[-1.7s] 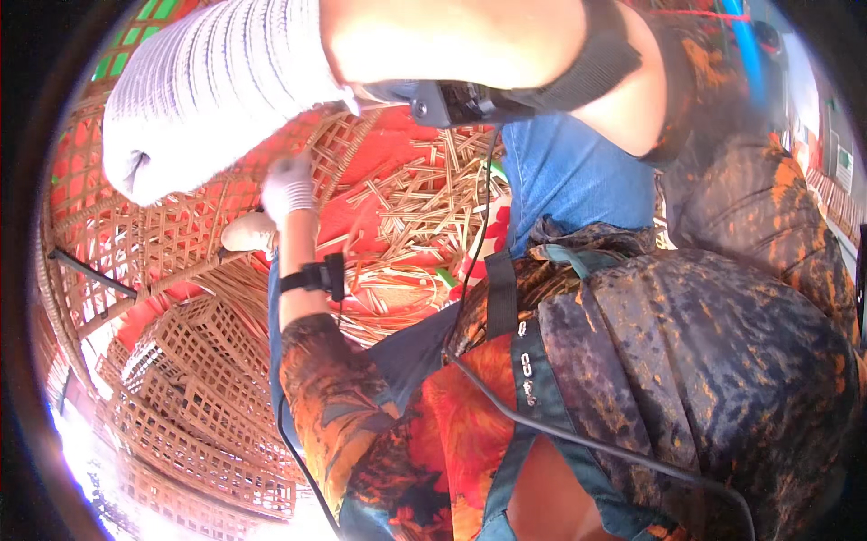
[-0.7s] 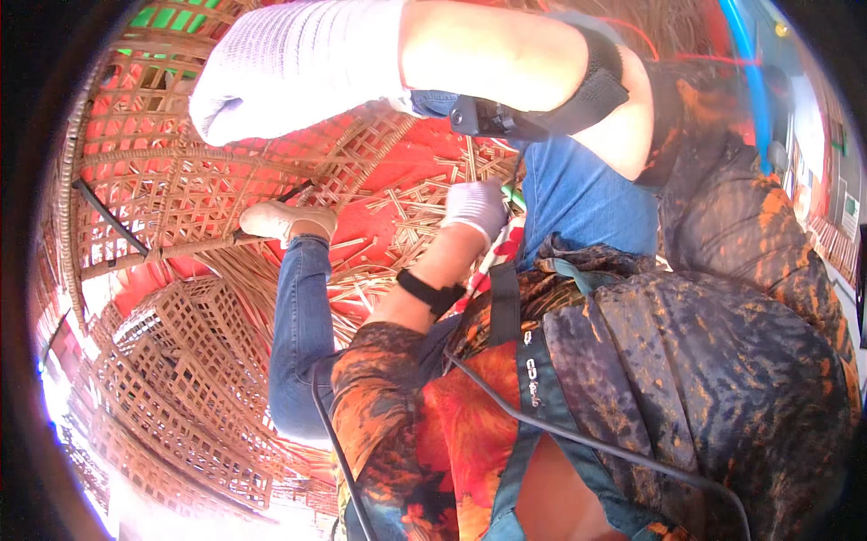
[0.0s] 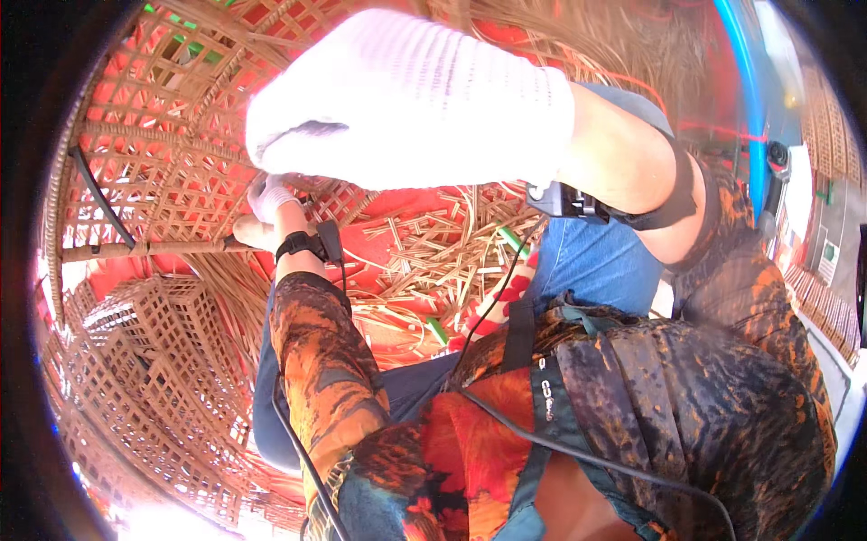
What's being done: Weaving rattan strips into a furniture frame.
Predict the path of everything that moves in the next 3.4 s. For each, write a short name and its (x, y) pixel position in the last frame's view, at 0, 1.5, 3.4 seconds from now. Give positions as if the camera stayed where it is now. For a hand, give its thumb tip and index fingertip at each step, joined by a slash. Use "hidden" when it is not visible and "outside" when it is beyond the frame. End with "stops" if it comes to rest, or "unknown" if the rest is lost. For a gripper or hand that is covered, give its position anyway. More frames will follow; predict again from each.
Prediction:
woven rattan furniture frame: (203, 128) (269, 129) (301, 111)
left hand: (274, 172)/(270, 169) (315, 176)/(311, 178) (289, 186)/(287, 184)
right hand: (308, 143)/(326, 141) (347, 145)/(351, 138) (302, 176)/(305, 167)

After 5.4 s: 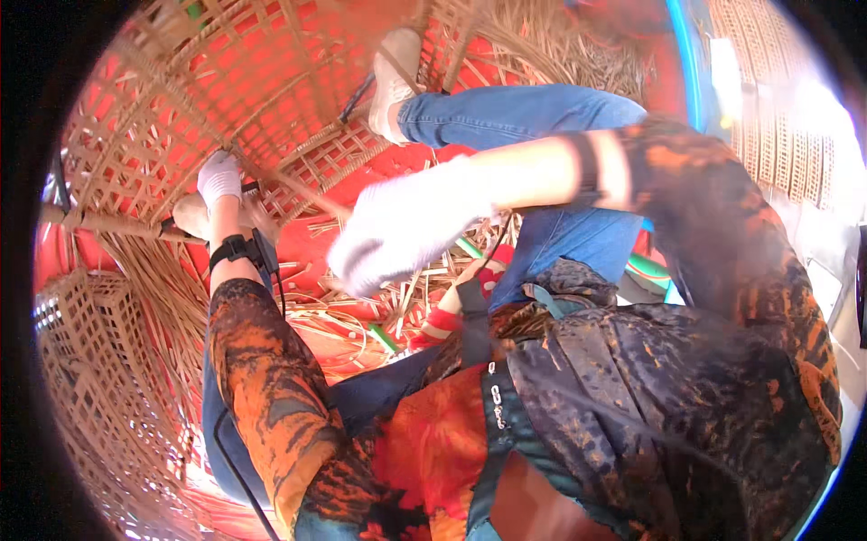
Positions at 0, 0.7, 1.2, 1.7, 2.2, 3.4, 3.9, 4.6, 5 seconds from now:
woven rattan furniture frame: (264, 88) (261, 82) (278, 81) (284, 75) (279, 79) (277, 72) (265, 99) (272, 79) (278, 78)
long rattan strip: (309, 196) (514, 219) (262, 149) (267, 143) (278, 136) (263, 142) (256, 171) (259, 143) (251, 146)
left hand: (231, 151)/(230, 150) (241, 149)/(237, 146) (253, 154)/(259, 159) (259, 150)/(264, 148) (265, 149)/(256, 144) (257, 148)/(244, 151) (253, 173)/(245, 176) (252, 142)/(253, 143) (252, 148)/(251, 148)
right hand: (373, 291)/(380, 282) (480, 113)/(474, 86) (265, 144)/(263, 146) (271, 144)/(275, 141) (289, 136)/(300, 130) (274, 135)/(278, 132) (254, 164)/(265, 169) (261, 138)/(270, 138) (248, 140)/(258, 138)

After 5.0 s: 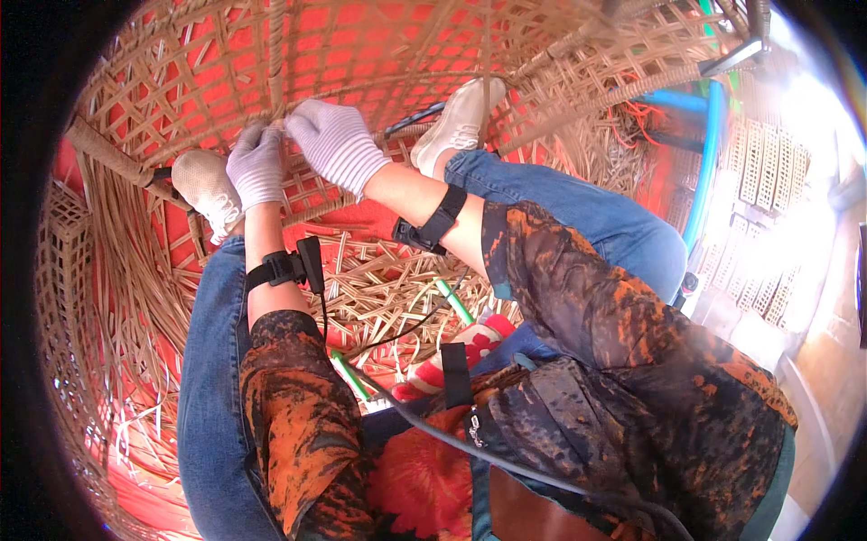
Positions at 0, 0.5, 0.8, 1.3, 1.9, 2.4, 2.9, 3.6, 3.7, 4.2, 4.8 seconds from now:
woven rattan furniture frame: (336, 61) (337, 66) (334, 69) (338, 60) (384, 67) (315, 70) (329, 52) (332, 56) (329, 60) (323, 61) (319, 65)
long rattan strip: (280, 124) (259, 128) (246, 152) (323, 215) (303, 173) (205, 171) (231, 161) (213, 143) (213, 145) (202, 149) (237, 175)
left hand: (276, 125)/(273, 124) (277, 133)/(278, 139) (267, 132)/(270, 136) (292, 127)/(281, 124) (284, 122)/(272, 129) (269, 124)/(269, 123) (265, 124)/(274, 119) (253, 107)/(261, 119) (253, 108)/(264, 116) (249, 113)/(263, 114) (249, 116)/(265, 117)
right hand: (289, 120)/(295, 122) (238, 167)/(253, 158) (248, 204)/(255, 192) (299, 136)/(297, 122) (262, 54)/(257, 73) (241, 163)/(245, 151) (257, 110)/(263, 102) (291, 112)/(279, 100) (288, 119)/(275, 106) (280, 121)/(265, 104) (277, 116)/(264, 111)

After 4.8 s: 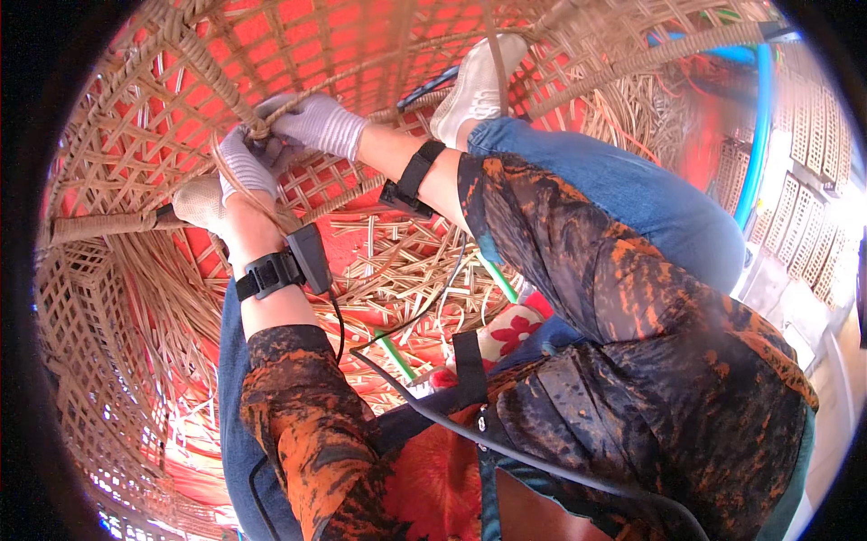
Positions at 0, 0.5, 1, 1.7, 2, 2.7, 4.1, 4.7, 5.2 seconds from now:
woven rattan furniture frame: (301, 57) (314, 54) (309, 53) (311, 64) (295, 83) (292, 66) (294, 75) (286, 78) (280, 85)
long rattan strip: (241, 189) (248, 192) (257, 187) (283, 145) (279, 166) (271, 221) (208, 181) (206, 200) (286, 138)
left hand: (242, 126)/(259, 122) (234, 128)/(256, 125) (235, 127)/(256, 125) (251, 169)/(260, 174) (293, 165)/(301, 154) (228, 136)/(234, 147) (255, 127)/(258, 124) (266, 148)/(267, 130) (262, 146)/(264, 129)
right hand: (266, 123)/(253, 120) (260, 133)/(252, 138) (269, 124)/(253, 121) (264, 151)/(274, 143) (274, 151)/(283, 143) (280, 158)/(288, 141) (280, 153)/(292, 145) (307, 172)/(312, 164) (317, 147)/(321, 153)

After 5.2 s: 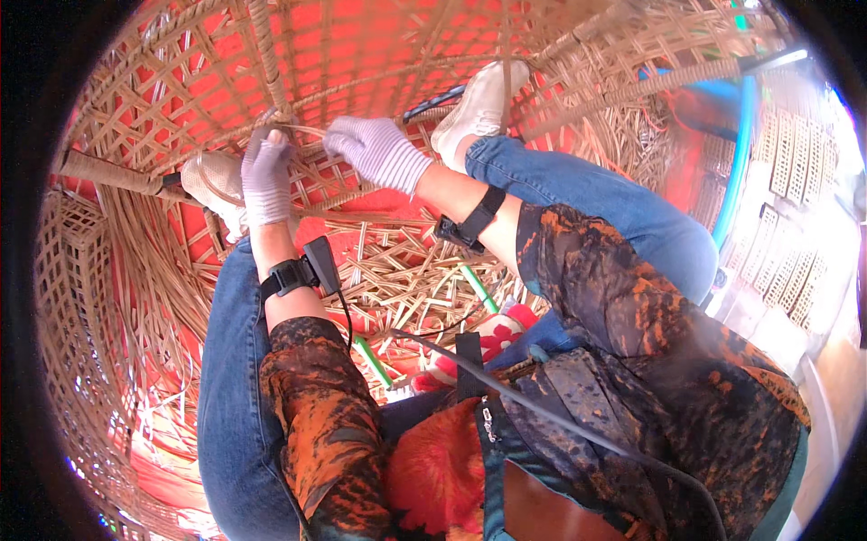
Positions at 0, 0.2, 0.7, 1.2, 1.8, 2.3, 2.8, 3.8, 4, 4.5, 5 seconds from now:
woven rattan furniture frame: (332, 61) (325, 67) (327, 57) (336, 51) (386, 60) (373, 64) (401, 59) (423, 67) (423, 67) (282, 45) (307, 55)
long rattan strip: (301, 128) (308, 127) (215, 185) (218, 181) (288, 195) (283, 199) (317, 188) (356, 434) (387, 375) (405, 276) (443, 231)
left hand: (276, 132)/(280, 118) (279, 126)/(282, 121) (292, 119)/(293, 124) (299, 118)/(286, 134) (286, 125)/(265, 130) (278, 131)/(256, 140) (377, 222)/(359, 229) outside unknown
right hand: (331, 140)/(332, 147) (336, 131)/(337, 139) (321, 102)/(322, 114) (309, 110)/(311, 118) (357, 158)/(357, 161) (357, 177)/(357, 180) (305, 160)/(311, 181) (328, 152)/(334, 167) (341, 163)/(352, 165) (352, 164)/(358, 176) (386, 241)/(400, 244)

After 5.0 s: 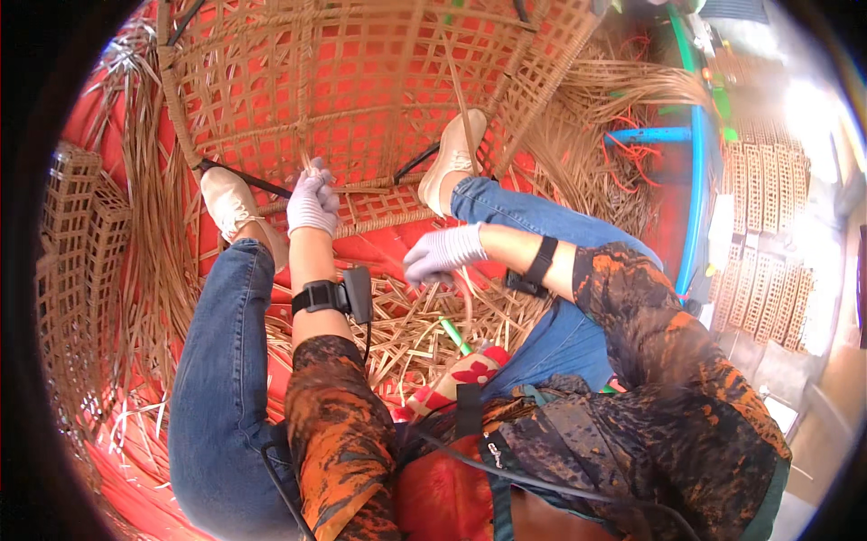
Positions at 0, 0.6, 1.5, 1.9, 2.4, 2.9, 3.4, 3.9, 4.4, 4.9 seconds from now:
woven rattan furniture frame: (352, 88) (348, 88) (344, 96) (344, 94) (333, 103) (339, 101) (331, 107) (325, 103) (326, 98) (332, 102)
long rattan strip: (465, 277) (310, 143) (320, 289) (353, 294) (306, 251) (296, 146) (292, 159) (290, 184) (349, 264) (350, 278)
left hand: (319, 165)/(325, 155) (305, 157)/(300, 151) (295, 148)/(296, 140) (296, 145)/(288, 139) (390, 223)/(375, 226) (284, 152)/(282, 137) (282, 163)/(283, 148) (335, 227)/(328, 229) (410, 286)/(401, 289) (287, 160)/(286, 148)
right hand: (412, 281)/(422, 286) (312, 146)/(316, 147) (311, 142)/(317, 152) (300, 140)/(315, 157) (303, 160)/(305, 157) (308, 147)/(307, 153) (307, 148)/(317, 156) (313, 156)/(329, 147) (298, 155)/(299, 150) (310, 153)/(315, 155)

